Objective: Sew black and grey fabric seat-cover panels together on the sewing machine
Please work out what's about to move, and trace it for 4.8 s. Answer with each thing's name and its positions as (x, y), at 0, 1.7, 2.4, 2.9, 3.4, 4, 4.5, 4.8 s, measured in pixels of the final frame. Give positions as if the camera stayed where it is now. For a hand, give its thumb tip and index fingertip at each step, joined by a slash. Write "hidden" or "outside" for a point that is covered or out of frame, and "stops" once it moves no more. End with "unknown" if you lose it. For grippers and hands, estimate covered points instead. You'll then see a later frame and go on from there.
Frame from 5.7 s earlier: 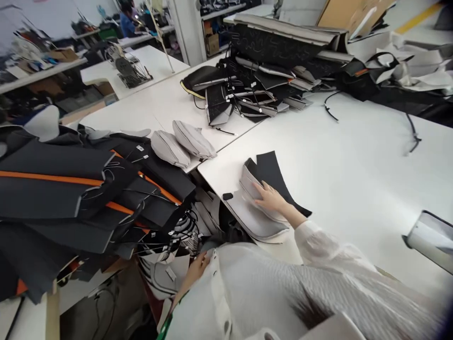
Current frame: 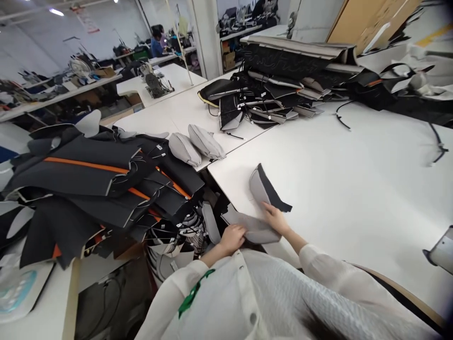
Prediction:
curved grey and black fabric panel: (266, 191) (229, 197) (232, 202) (225, 212) (276, 188) (268, 195) (266, 195) (273, 199)
curved grey panel with black tab: (249, 228) (214, 221) (208, 221) (210, 222) (263, 191) (250, 191) (246, 187) (258, 192)
left hand: (242, 238)/(249, 230) (208, 216)/(207, 214) (194, 218)/(203, 223) (211, 219)/(215, 219) (221, 246)/(222, 249) (230, 250)/(228, 249) unknown
right hand: (266, 210)/(261, 202) (248, 222)/(233, 212) (247, 219)/(233, 214) (227, 229)/(219, 218) (275, 205)/(273, 192) (263, 214)/(257, 209) (263, 213)/(256, 210) (285, 210)/(278, 196)

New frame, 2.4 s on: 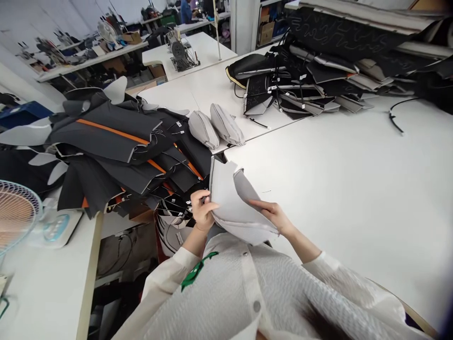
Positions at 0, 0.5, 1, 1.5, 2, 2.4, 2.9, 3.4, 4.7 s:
curved grey and black fabric panel: (248, 192) (239, 200) (298, 186) (285, 192) (283, 191) (290, 197) (269, 184) (258, 169) (230, 121)
curved grey panel with black tab: (232, 206) (233, 206) (294, 186) (279, 191) (277, 192) (284, 197) (263, 181) (254, 164) (228, 121)
curved grey stitched panel: hidden hidden hidden hidden hidden (243, 232) (234, 212) (211, 206) (178, 188)
left hand: (209, 200)/(217, 206) (224, 204)/(227, 205) (227, 231)/(227, 234) (233, 236)/(232, 235) unknown
right hand: (261, 211)/(247, 204) (239, 217)/(232, 204) (292, 203)/(293, 190) (275, 210)/(269, 204) (276, 209)/(268, 205) (301, 211)/(295, 195) (285, 194)/(273, 188) (264, 174)/(259, 173) (232, 112)/(234, 113)

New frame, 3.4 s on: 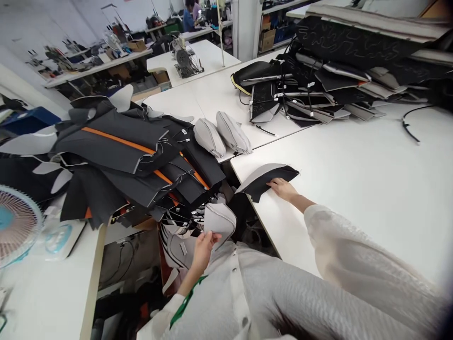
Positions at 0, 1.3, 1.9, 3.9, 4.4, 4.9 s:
curved grey and black fabric panel: (266, 179) (237, 129) hidden hidden hidden hidden
curved grey panel with black tab: (262, 174) (235, 130) hidden hidden hidden hidden
curved grey stitched panel: (219, 221) (185, 202) (177, 185) (190, 179) (214, 174) (237, 123)
left hand: (211, 230)/(214, 234) (180, 217)/(176, 223) (174, 199)/(176, 204) (204, 207)/(205, 191) (214, 208)/(207, 193) (217, 226)/(219, 224)
right hand: (273, 185)/(267, 184) (239, 120)/(241, 121) (224, 197)/(219, 194) unknown

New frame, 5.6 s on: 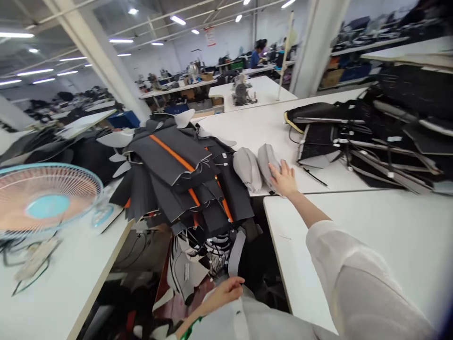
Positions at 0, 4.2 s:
left hand: (241, 291)/(244, 283) (350, 334)/(354, 313)
right hand: (270, 177)/(270, 165) outside

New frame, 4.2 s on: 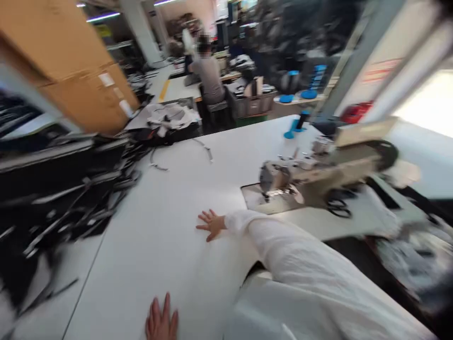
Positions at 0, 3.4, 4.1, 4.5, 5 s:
stack of black quilted panels: hidden (139, 152) (124, 169) (95, 204) (124, 179)
black quilted panel bundle with grey tip: hidden (122, 138) (122, 138) (122, 138) (115, 145)
left hand: (171, 308)/(165, 292) (151, 175)/(150, 162) (106, 193)/(118, 189) (94, 234)/(101, 231) (126, 160)/(122, 144)
right hand: (208, 243)/(198, 228) (136, 217)/(131, 216) (144, 193)/(142, 187) (134, 217)/(129, 216) (133, 217)/(128, 218)

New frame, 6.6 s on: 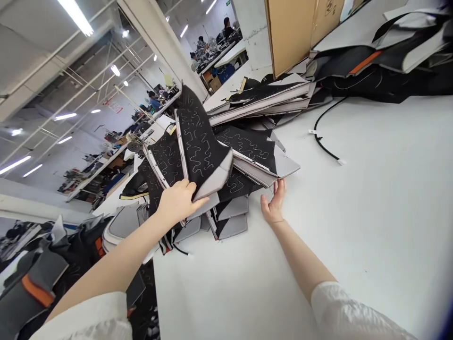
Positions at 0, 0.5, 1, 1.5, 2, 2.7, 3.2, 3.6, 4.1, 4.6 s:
stack of black quilted panels: (164, 162) (161, 176) (157, 170) (162, 171) (162, 171) (162, 171) (162, 171) (162, 171) hidden hidden
black quilted panel bundle with grey tip: (200, 144) (203, 146) (200, 128) (199, 130) (199, 130) (199, 130) (199, 130) (199, 130) hidden hidden
left hand: (202, 196)/(192, 192) (197, 210)/(191, 193) (201, 182)/(193, 164) outside outside outside outside outside unknown

